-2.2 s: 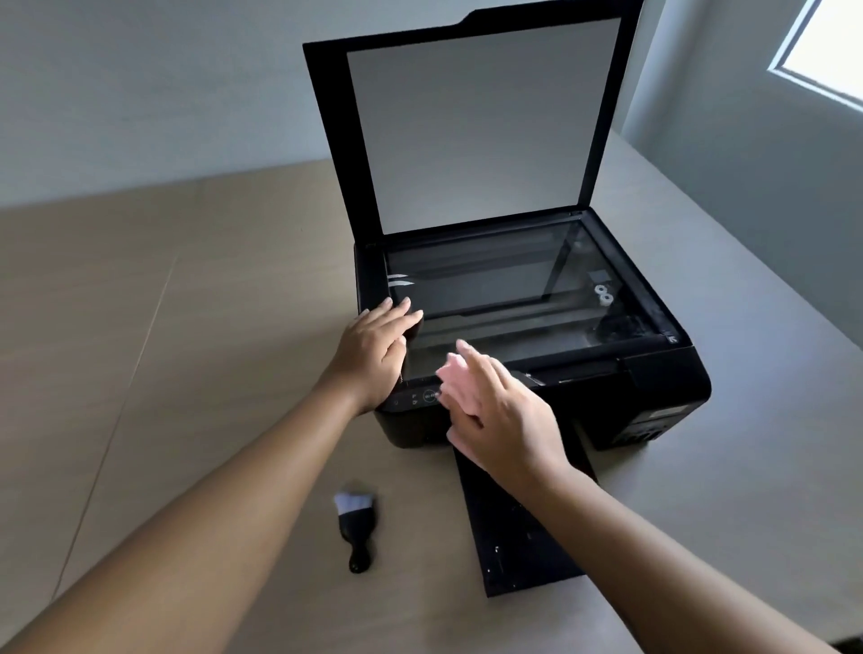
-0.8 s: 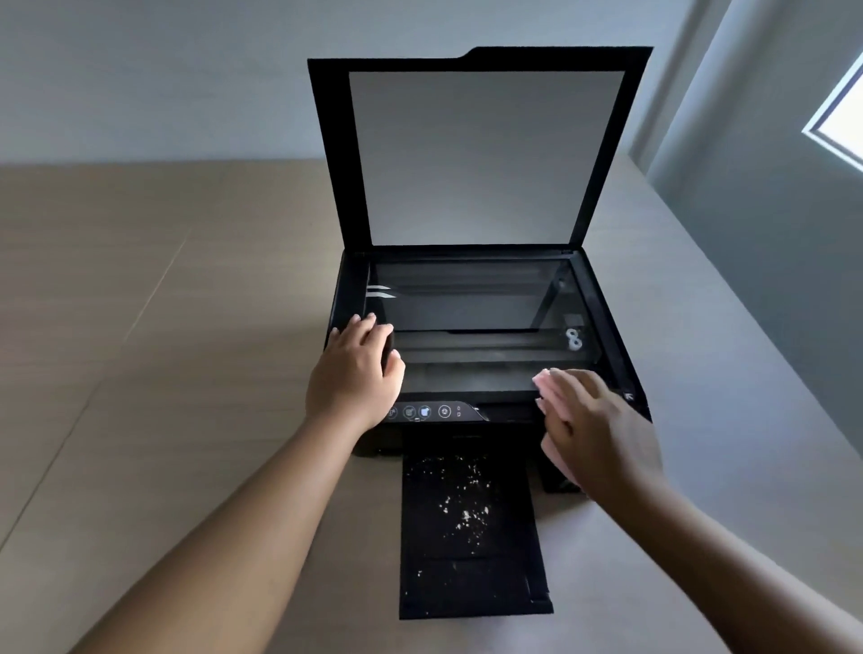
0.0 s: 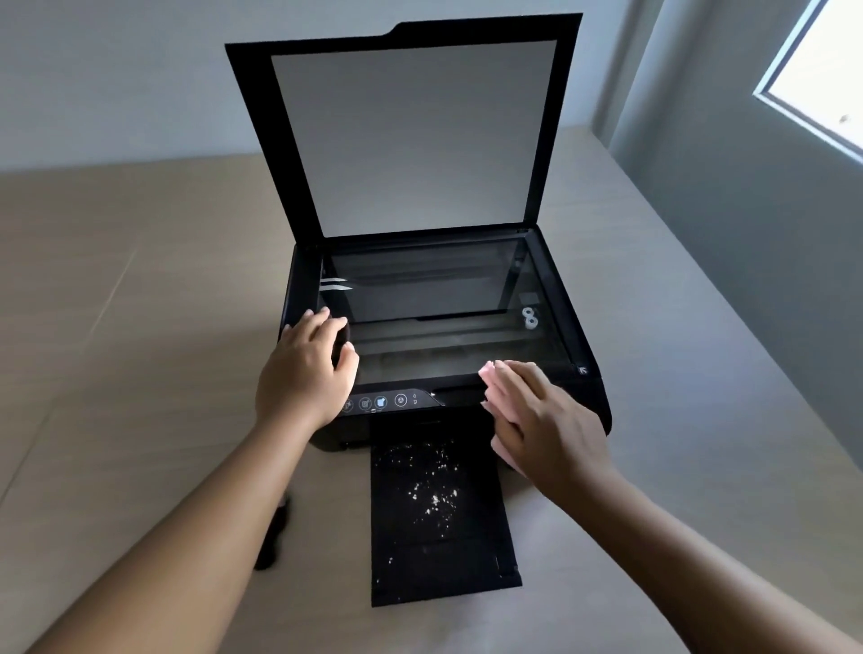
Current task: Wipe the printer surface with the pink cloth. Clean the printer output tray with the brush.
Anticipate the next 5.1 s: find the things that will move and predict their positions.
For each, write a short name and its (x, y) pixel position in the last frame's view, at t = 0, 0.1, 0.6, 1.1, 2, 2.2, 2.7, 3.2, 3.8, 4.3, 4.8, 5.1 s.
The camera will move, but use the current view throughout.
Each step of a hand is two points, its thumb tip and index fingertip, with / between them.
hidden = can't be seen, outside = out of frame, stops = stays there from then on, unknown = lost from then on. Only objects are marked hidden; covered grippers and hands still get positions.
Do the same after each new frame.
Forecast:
pink cloth: (500, 402) (496, 414) (439, 437) (307, 497) (290, 521) (290, 549) stops
small black brush: (275, 529) (275, 529) (275, 529) (275, 529) (275, 529) (272, 518) (344, 491) (477, 451) (400, 462) (473, 454) (444, 465) (389, 481)
left hand: (343, 344)/(339, 321) (346, 344)/(342, 320) (352, 347)/(342, 316) (249, 432)/(253, 397) (191, 562)/(188, 522) (185, 564)/(187, 529) (220, 422)/(220, 393) (343, 353)/(340, 319) (334, 350)/(338, 326) stops
right hand: (494, 406)/(489, 375) (488, 412)/(482, 377) (446, 441)/(431, 394) (339, 466)/(329, 418) (256, 567)/(286, 521) (256, 573)/(270, 547) (335, 504)/(339, 502) (466, 463)/(476, 453) (395, 473)/(400, 457) (460, 458)/(466, 457) (431, 473)/(438, 475) (376, 491)/(385, 487)

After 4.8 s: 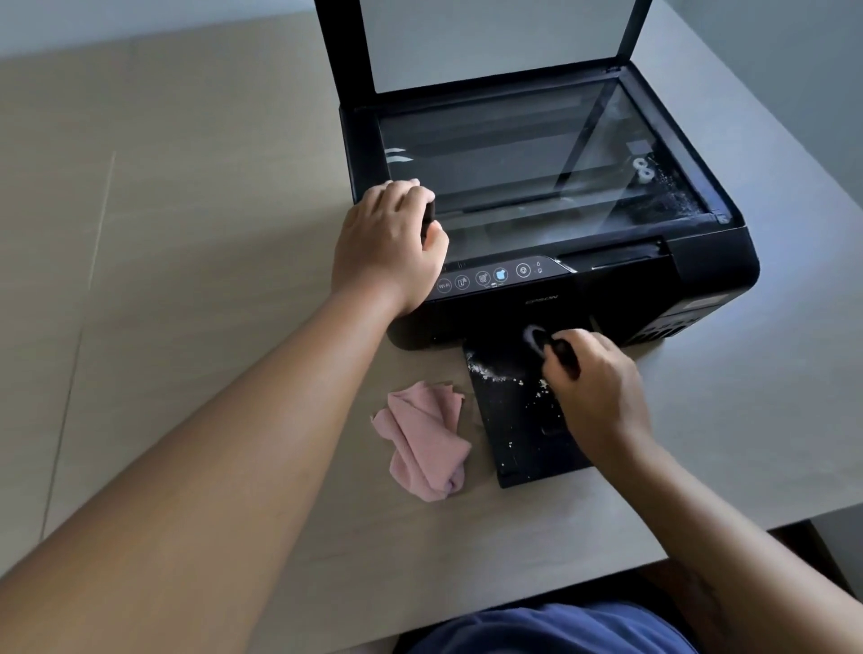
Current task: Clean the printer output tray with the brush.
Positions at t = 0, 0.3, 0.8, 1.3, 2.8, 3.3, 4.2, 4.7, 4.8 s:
small black brush: (553, 347) (494, 370) (536, 342) (509, 382) (522, 388) (569, 421) (500, 492) (624, 443) (666, 421)
right hand: (551, 352)/(558, 353) (495, 377)/(502, 372) (542, 354)/(540, 337) (523, 401)/(517, 376) (525, 403)/(528, 390) (561, 434)/(560, 420) (511, 504)/(503, 484) (628, 437)/(624, 436) (667, 422)/(666, 431)

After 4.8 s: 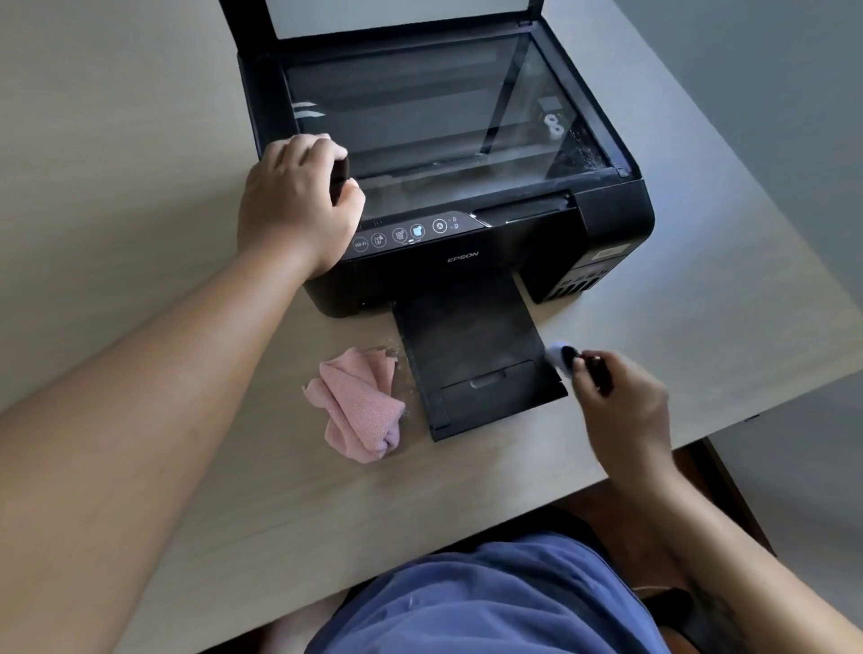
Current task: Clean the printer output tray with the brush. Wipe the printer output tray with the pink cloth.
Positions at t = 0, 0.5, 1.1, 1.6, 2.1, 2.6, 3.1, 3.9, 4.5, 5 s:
pink cloth: (356, 403) (356, 403) (356, 403) (356, 403) (356, 403) (356, 403) (356, 403) (397, 360) (418, 341) (450, 330)
small black brush: (576, 361) (551, 340) (441, 364) (411, 357) (410, 345) (344, 354) (255, 383) (253, 399) stops
left hand: (347, 178)/(337, 154) (348, 178)/(338, 154) (350, 180)/(340, 156) (350, 182)/(339, 154) (349, 182)/(341, 156) (308, 228)/(307, 198) (183, 490)/(173, 458) (324, 208)/(317, 172) (372, 177)/(366, 141) (369, 177)/(365, 143)
right hand: (580, 364)/(580, 373) (551, 338)/(551, 341) (440, 371)/(449, 365) (409, 360)/(412, 351) (423, 355)/(413, 330) (360, 365)/(346, 347) (268, 404)/(253, 380) (418, 364)/(380, 335) (435, 358)/(404, 325) (452, 340)/(435, 325)

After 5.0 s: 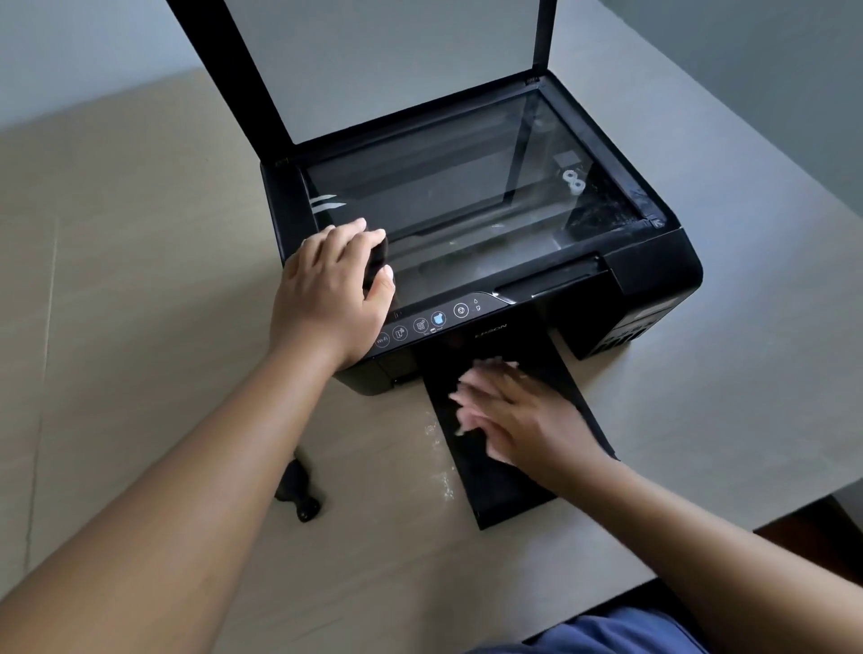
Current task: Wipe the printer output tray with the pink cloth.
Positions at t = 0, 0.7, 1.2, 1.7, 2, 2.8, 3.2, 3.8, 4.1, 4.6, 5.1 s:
pink cloth: (483, 406) (553, 396) (560, 423) (553, 455) (453, 447) (521, 376) (505, 417) (512, 412) (523, 414) (541, 420) (362, 518)
left hand: (383, 267)/(376, 232) (381, 267)/(375, 233) (381, 265)/(377, 231) (377, 267)/(372, 233) (377, 268)/(371, 235) (378, 268)/(372, 235) (381, 267)/(377, 233) (404, 300)/(384, 263) (475, 426)/(470, 388) (468, 424)/(474, 410) (285, 520)/(294, 542)
right hand: (486, 415)/(466, 399) (558, 403)/(546, 360) (567, 441)/(544, 399) (555, 480)/(526, 436) (453, 484)/(425, 451) (524, 390)/(511, 356) (519, 442)/(483, 417) (524, 446)/(491, 395) (554, 432)/(548, 401) (568, 408)/(548, 364) (399, 463)/(364, 442)

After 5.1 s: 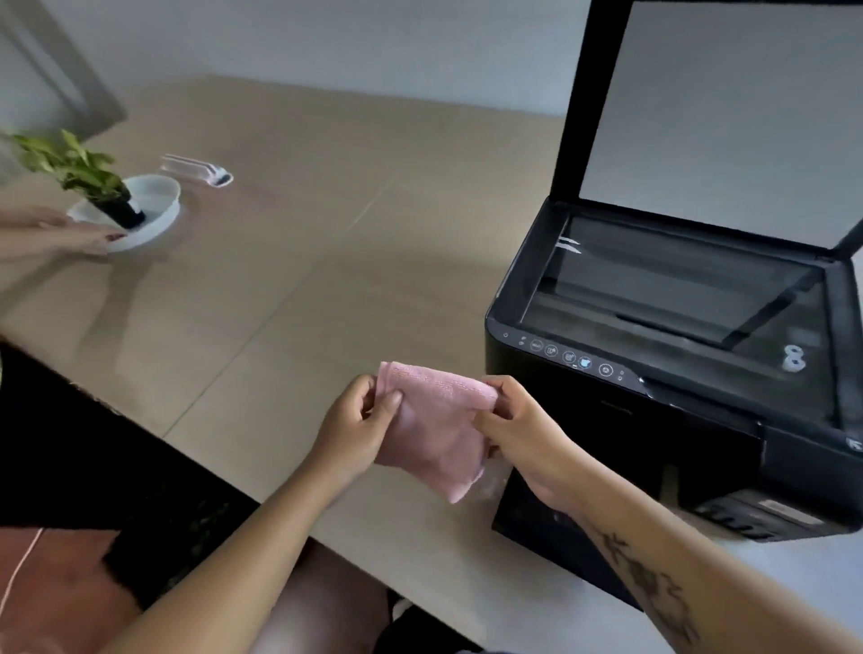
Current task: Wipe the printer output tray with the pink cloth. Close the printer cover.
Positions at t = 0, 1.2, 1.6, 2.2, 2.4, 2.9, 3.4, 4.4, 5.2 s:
pink cloth: (434, 426) (327, 426) (336, 418) (352, 397) (331, 403) hidden hidden (330, 370) (330, 370)
small black brush: hidden (390, 386) (403, 393) (428, 377) (420, 367) (431, 353) stops
black printer cover with white lining: (735, 119) (735, 119) (735, 119) (735, 119) (735, 119) (735, 119) (696, 155) (635, 311) (621, 326)
left hand: (397, 392)/(391, 407) (300, 418)/(293, 383) (330, 422)/(328, 380) (348, 401)/(357, 358) (363, 359)/(378, 319) (541, 166)/(552, 107) (690, 24)/outside (567, 343)/(559, 315) (608, 284)/(596, 238)
right hand: (476, 422)/(468, 390) (361, 407)/(378, 390) (396, 406)/(406, 382) (410, 378)/(437, 363) (416, 353)/(428, 351) (742, 99)/(726, 122) outside (721, 390)/(717, 367) (706, 303)/(737, 269)

